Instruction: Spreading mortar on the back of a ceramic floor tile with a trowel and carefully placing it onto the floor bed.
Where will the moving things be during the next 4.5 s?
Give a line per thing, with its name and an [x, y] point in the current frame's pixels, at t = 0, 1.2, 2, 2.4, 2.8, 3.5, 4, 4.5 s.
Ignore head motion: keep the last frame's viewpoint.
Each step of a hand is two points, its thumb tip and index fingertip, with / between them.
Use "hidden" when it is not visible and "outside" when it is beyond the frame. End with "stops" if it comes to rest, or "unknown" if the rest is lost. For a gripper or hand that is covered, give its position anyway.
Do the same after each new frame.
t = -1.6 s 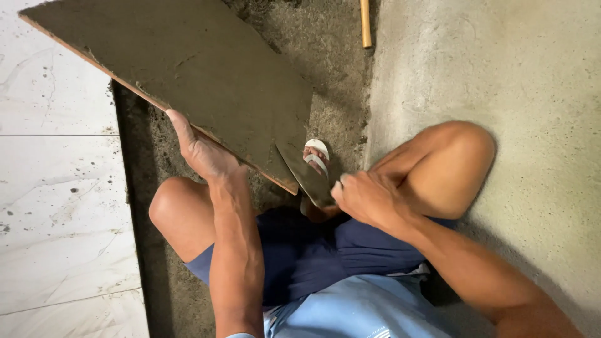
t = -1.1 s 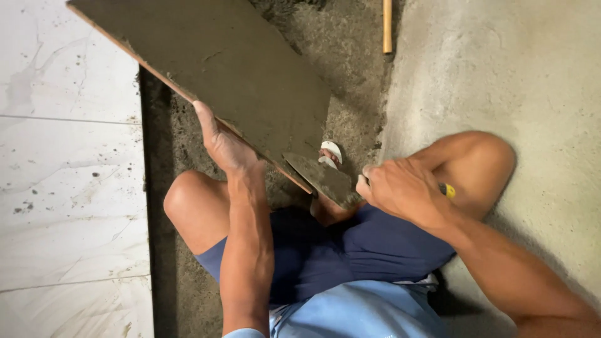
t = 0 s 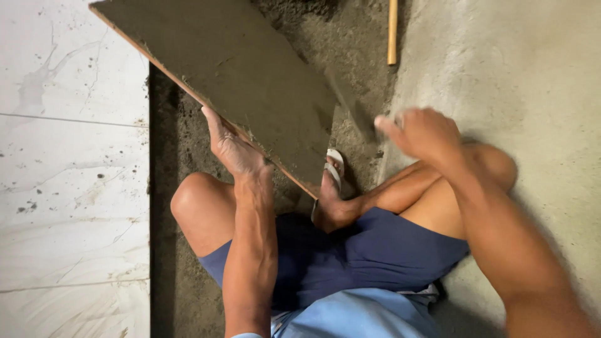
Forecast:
large ceramic tile with mortar-coated back: [230, 80] [223, 86] [229, 78] [233, 76] [237, 74] [244, 61] [238, 70] [236, 73]
trowel with black and yellow handle: [362, 122] [370, 124] [349, 117] [336, 180] [341, 140] [366, 188] [349, 137] [321, 177]
left hand: [209, 98]/[200, 88] [207, 106]/[199, 89] [206, 103]/[198, 92] [207, 99]/[199, 93] [213, 93]/[199, 88] [226, 90]/[215, 81] [224, 92]/[215, 79] [219, 97]/[217, 80]
right hand: [375, 120]/[401, 136] [392, 119]/[397, 129] [355, 116]/[374, 123] [348, 173]/[367, 180] [358, 143]/[369, 153] [376, 191]/[399, 207] [368, 127]/[371, 134] [345, 177]/[356, 183]

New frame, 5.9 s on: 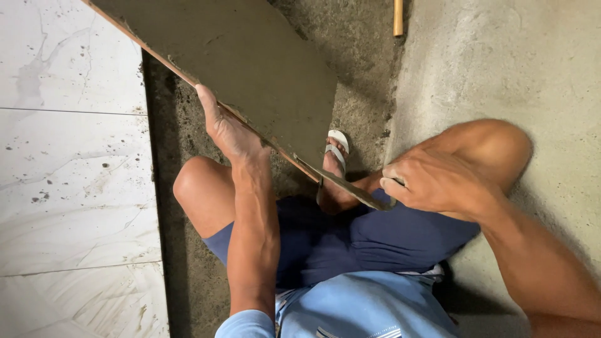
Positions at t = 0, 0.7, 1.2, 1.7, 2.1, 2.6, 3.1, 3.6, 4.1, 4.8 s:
large ceramic tile with mortar-coated back: [230, 66] [232, 67] [226, 66] [229, 64] [228, 63] [221, 58] stops
trowel with black and yellow handle: [364, 195] [386, 176] [326, 119] [306, 157] [340, 162] [314, 176] [316, 157] [332, 165] [327, 191] [329, 167]
left hand: [202, 92]/[215, 65] [196, 98]/[210, 67] [191, 92]/[196, 73] [186, 86]/[200, 68] [188, 87]/[209, 68] [195, 85]/[192, 68] [204, 81]/[197, 66] [200, 79]/[189, 68] [195, 83]/[192, 69] [194, 77]/[186, 62]
right hand: [383, 176]/[420, 189] [417, 162]/[434, 180] [344, 107]/[364, 125] [316, 148]/[337, 152] [356, 152]/[383, 163] [340, 164]/[358, 171] [340, 150]/[355, 153] [353, 163]/[376, 166] [348, 197]/[365, 193] [358, 184]/[364, 180]

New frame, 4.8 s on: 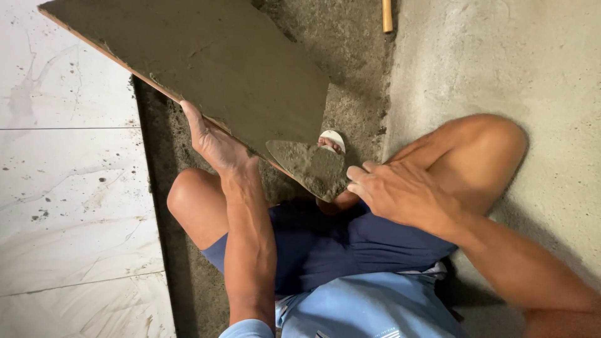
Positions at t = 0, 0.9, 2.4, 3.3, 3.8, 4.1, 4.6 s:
large ceramic tile with mortar-coated back: [205, 69] [204, 64] [204, 67] [210, 68] [208, 70] [212, 76] [210, 81]
trowel with black and yellow handle: [323, 172] [342, 181] [336, 96] [333, 100] [347, 103] [341, 85] [345, 42]
left hand: [179, 92]/[172, 76] [190, 83]/[180, 71] [178, 104]/[188, 80] [185, 89]/[177, 83] [184, 94]/[178, 82] [177, 103]/[193, 81] [161, 110]/[172, 92]
right hand: [353, 188]/[359, 183] [365, 198]/[377, 197] [345, 101]/[365, 112] [339, 108]/[360, 118] [361, 110]/[378, 118] [355, 84]/[358, 88] [372, 68]/[365, 74]

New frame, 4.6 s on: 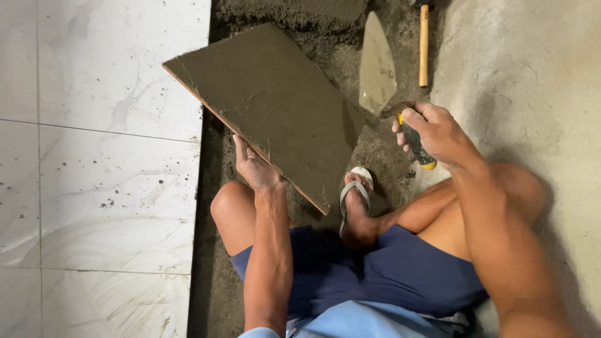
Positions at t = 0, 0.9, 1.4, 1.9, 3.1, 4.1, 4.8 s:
large ceramic tile with mortar-coated back: [269, 108] [280, 114] [288, 109] [302, 97] [354, 51] [386, 1] [384, 36]
trowel with black and yellow handle: [380, 89] [516, 104] [416, 122] [412, 125] hidden hidden [451, 115]
left hand: [233, 123]/[238, 114] [253, 141]/[246, 126] [255, 133]/[237, 129] [263, 122]/[253, 116] [353, 38]/[310, 36] outside [392, 24]/[339, 13]
right hand: [402, 111]/[396, 117] [535, 139]/[503, 145] [420, 142]/[426, 142] [413, 142]/[417, 142] [471, 92]/[470, 69] [433, 112]/[487, 59] [418, 130]/[430, 127]

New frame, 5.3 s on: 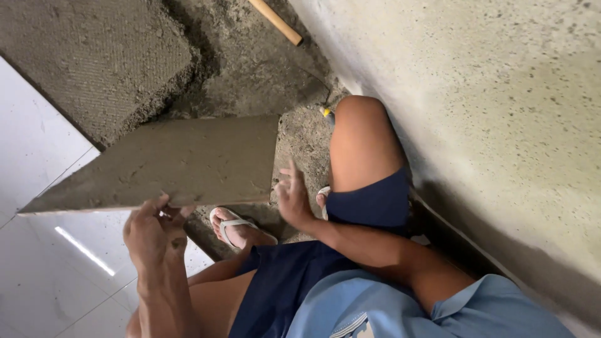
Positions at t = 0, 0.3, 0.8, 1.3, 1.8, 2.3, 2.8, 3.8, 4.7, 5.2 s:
large ceramic tile with mortar-coated back: [178, 164] [183, 178] [210, 183] [197, 178] [185, 180] [174, 180] [162, 170] [126, 186] [105, 181] [97, 183]
left hand: [167, 198]/[161, 209] [155, 223]/[152, 231] [167, 238]/[165, 226] [139, 247]/[136, 234] [116, 256]/[113, 256] [90, 265]/[103, 251] [83, 267]/[87, 266] [55, 265]/[69, 250] [32, 251]/[71, 238] [28, 257]/[68, 241]
right hand: [279, 185]/[293, 158] [285, 183]/[296, 163] [300, 180]/[318, 146] [232, 227]/[206, 214] [269, 104]/[250, 83] [268, 82]/[284, 49] [263, 115]/[271, 135] [249, 88]/[257, 76] [209, 89]/[205, 62] [211, 126]/[195, 103]

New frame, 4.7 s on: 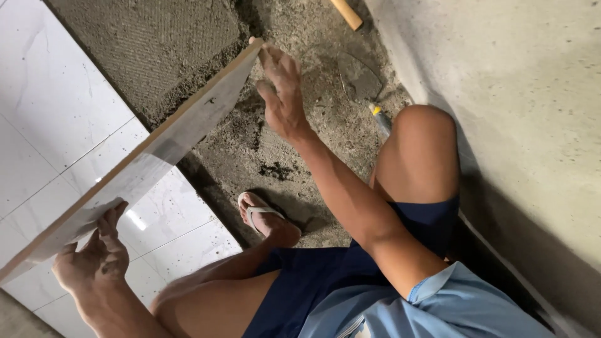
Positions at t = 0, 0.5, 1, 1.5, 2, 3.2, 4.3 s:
large ceramic tile with mortar-coated back: [146, 160] [137, 160] [143, 164] [138, 156] [142, 154] [173, 145] [82, 233]
left hand: [76, 224]/[111, 212] [72, 228]/[108, 215] [69, 222]/[106, 210] [62, 217]/[82, 201] [60, 229]/[100, 205] [76, 221]/[95, 204] [91, 231]/[136, 192]
right hand: [260, 76]/[259, 45] [252, 109]/[240, 85] [261, 120]/[247, 93] [254, 107]/[259, 86] [281, 120]/[298, 97] [248, 156]/[253, 144] [144, 230]/[151, 207]

